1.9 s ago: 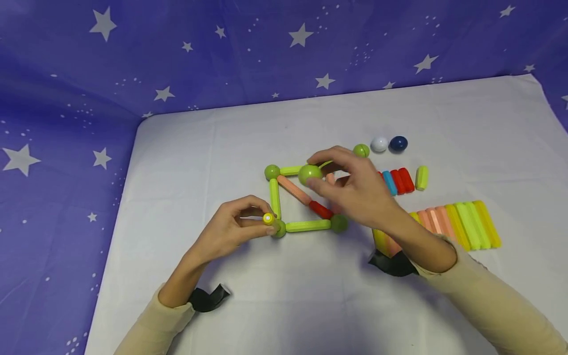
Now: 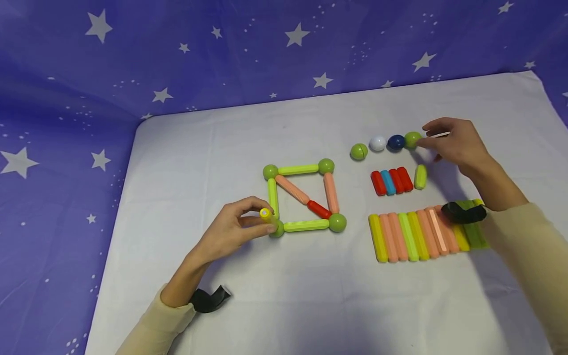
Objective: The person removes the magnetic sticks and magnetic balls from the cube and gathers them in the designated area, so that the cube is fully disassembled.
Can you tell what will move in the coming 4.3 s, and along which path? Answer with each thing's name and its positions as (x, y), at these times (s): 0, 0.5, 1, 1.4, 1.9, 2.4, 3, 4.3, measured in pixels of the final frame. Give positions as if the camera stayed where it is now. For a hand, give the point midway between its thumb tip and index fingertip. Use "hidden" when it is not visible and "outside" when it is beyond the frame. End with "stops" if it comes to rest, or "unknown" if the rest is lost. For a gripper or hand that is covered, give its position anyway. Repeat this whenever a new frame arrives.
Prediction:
long yellow magnetic stick: (269, 219) (270, 220) (270, 220) (270, 220) (268, 219) (272, 214) (315, 201) (498, 213)
right hand: (419, 134) (403, 148) (349, 184) (308, 208) (262, 223) (265, 216) (312, 207) (495, 192)

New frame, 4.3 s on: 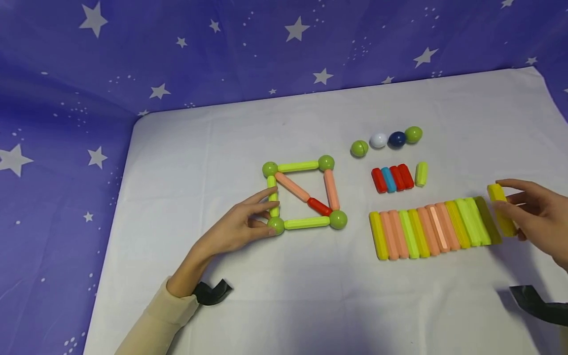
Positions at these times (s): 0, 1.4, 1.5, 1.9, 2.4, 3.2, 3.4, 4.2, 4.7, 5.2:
long yellow magnetic stick: (501, 210) (501, 222) stops
green magnetic ball: (338, 220) (338, 220) (338, 220) (338, 220) (338, 220) (338, 224) (338, 226) (358, 211) (392, 188) (423, 158)

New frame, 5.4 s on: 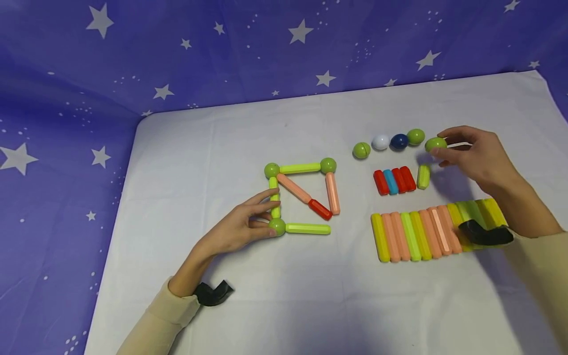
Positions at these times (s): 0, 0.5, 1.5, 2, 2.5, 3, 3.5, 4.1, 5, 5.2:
green magnetic ball: (436, 147) (436, 134) stops
right hand: (435, 144) (436, 130) (436, 132) (440, 130) (393, 161) (337, 189) (326, 185) (326, 186) (327, 193) (330, 192)

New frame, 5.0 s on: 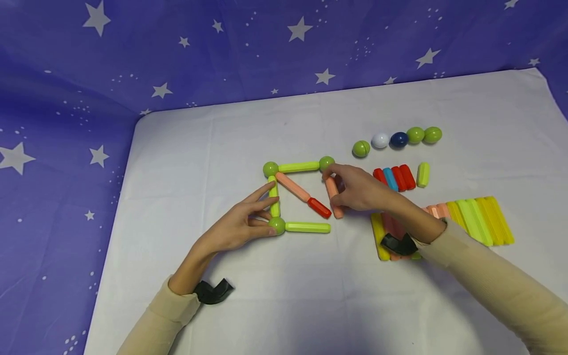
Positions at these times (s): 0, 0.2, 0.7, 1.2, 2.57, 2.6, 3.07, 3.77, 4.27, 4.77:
long pink magnetic stick: (335, 198) (337, 198) (357, 199) (386, 205) (514, 212) (514, 212) (509, 217) stops
right hand: (326, 191) (330, 191) (348, 190) (376, 199) (509, 202) (510, 203) (506, 201) (441, 202) (351, 206) (313, 209)

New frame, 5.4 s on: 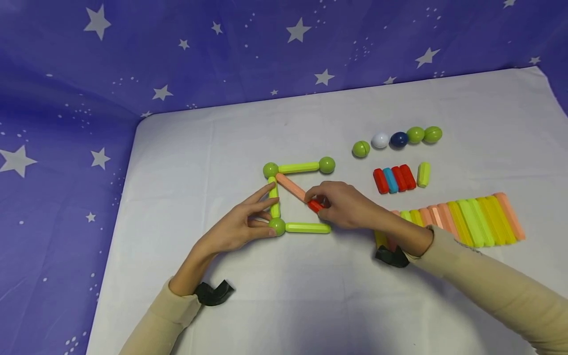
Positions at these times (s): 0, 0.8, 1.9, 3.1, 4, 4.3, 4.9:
short red magnetic stick: (318, 207) (352, 198) (435, 173) (426, 172) stops
right hand: (311, 210) (348, 196) (433, 169) (427, 168) (341, 207) (307, 224) (295, 228)

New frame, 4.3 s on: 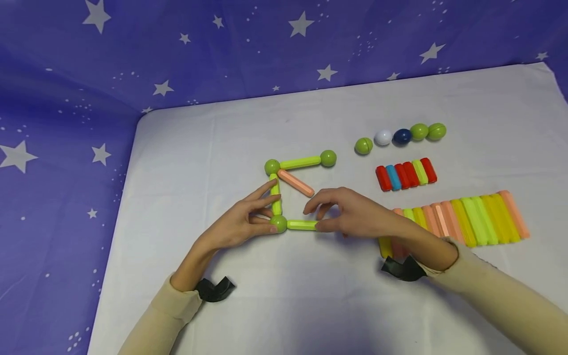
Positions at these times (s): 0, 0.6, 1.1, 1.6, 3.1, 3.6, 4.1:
long lime magnetic stick: (309, 226) (309, 225) (308, 228) (313, 227) (371, 231) stops
right hand: (309, 221) (297, 226) (295, 227) (300, 224) (360, 222) stops

